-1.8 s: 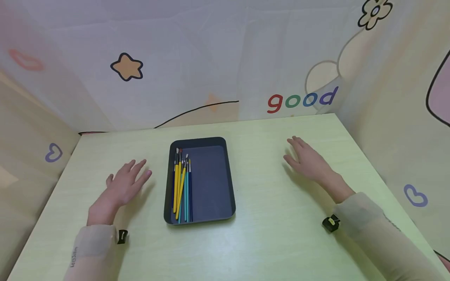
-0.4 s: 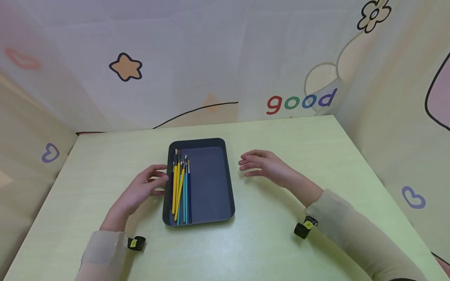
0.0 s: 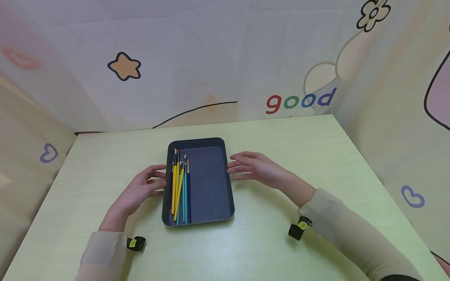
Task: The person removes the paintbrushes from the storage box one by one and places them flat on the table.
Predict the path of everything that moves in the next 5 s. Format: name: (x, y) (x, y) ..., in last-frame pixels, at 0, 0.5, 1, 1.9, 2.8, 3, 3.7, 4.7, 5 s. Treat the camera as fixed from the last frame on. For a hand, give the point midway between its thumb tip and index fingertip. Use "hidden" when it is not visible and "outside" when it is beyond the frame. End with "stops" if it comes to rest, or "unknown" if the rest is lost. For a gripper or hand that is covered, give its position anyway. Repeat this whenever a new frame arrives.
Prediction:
teal paintbrush: (186, 192) (186, 192) (186, 192) (186, 192) (176, 193) (175, 193) (175, 190) (191, 188) (194, 187)
dark blue paintbrush: (189, 193) (189, 193) (189, 193) (189, 193) (177, 193) hidden hidden (176, 193) (176, 193)
right hand: (235, 158) (225, 156) (216, 158) (198, 171) (183, 176) (182, 179) (182, 180) (194, 174) (198, 175)

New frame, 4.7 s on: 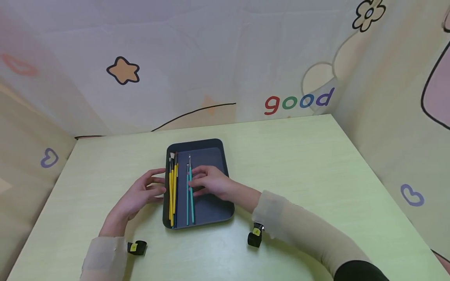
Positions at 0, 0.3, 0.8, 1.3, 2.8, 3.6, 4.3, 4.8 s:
teal paintbrush: (191, 190) (195, 189) (196, 188) (197, 188) (222, 174) (237, 169) (238, 173) (238, 177)
right hand: (194, 176) (197, 177) (198, 175) (200, 175) (222, 163) (236, 160) (238, 165) (238, 167)

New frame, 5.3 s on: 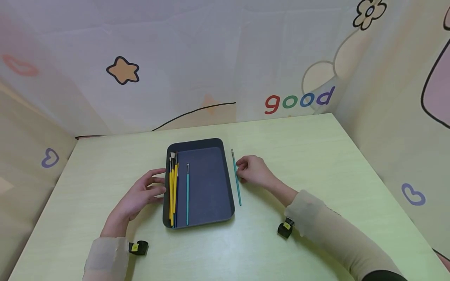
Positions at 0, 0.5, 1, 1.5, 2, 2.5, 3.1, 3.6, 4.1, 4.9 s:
teal fine-tipped paintbrush: (188, 194) (188, 194) (188, 194) (188, 194) (188, 194) (183, 194) (178, 194) stops
right hand: (240, 167) (235, 160) (223, 159) (209, 170) (200, 175) (191, 177) (186, 177) (183, 181) (181, 183) (181, 186)

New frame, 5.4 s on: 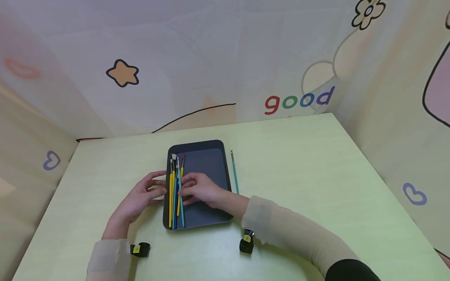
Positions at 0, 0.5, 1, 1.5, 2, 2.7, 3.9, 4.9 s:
teal fine-tipped paintbrush: (181, 192) (186, 185) (191, 178) (200, 174) (217, 165) (234, 166) (247, 175) (247, 176)
right hand: (184, 185) (189, 179) (196, 173) (203, 168) (219, 161) (234, 161) (246, 171) (246, 171)

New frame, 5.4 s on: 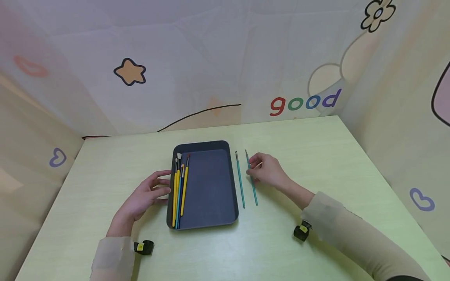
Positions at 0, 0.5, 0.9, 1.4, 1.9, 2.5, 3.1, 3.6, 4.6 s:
yellow paintbrush with reddish-brown bristles: (185, 185) (185, 185) (185, 185) (185, 185) (185, 185) (185, 185) (182, 185) (180, 185) (173, 187)
right hand: (248, 166) (238, 157) (227, 161) (217, 167) (206, 175) (195, 181) (192, 178) (186, 181) (181, 183)

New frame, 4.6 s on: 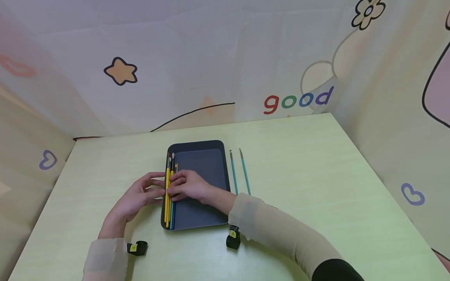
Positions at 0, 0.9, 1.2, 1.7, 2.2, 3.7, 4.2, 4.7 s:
yellow paintbrush with wide white bristles: (169, 190) (169, 191) (171, 192) (172, 190) (175, 190) (202, 182) (219, 177) (237, 174)
right hand: (175, 183) (176, 182) (175, 184) (175, 184) (178, 183) (201, 170) (219, 165) (235, 162)

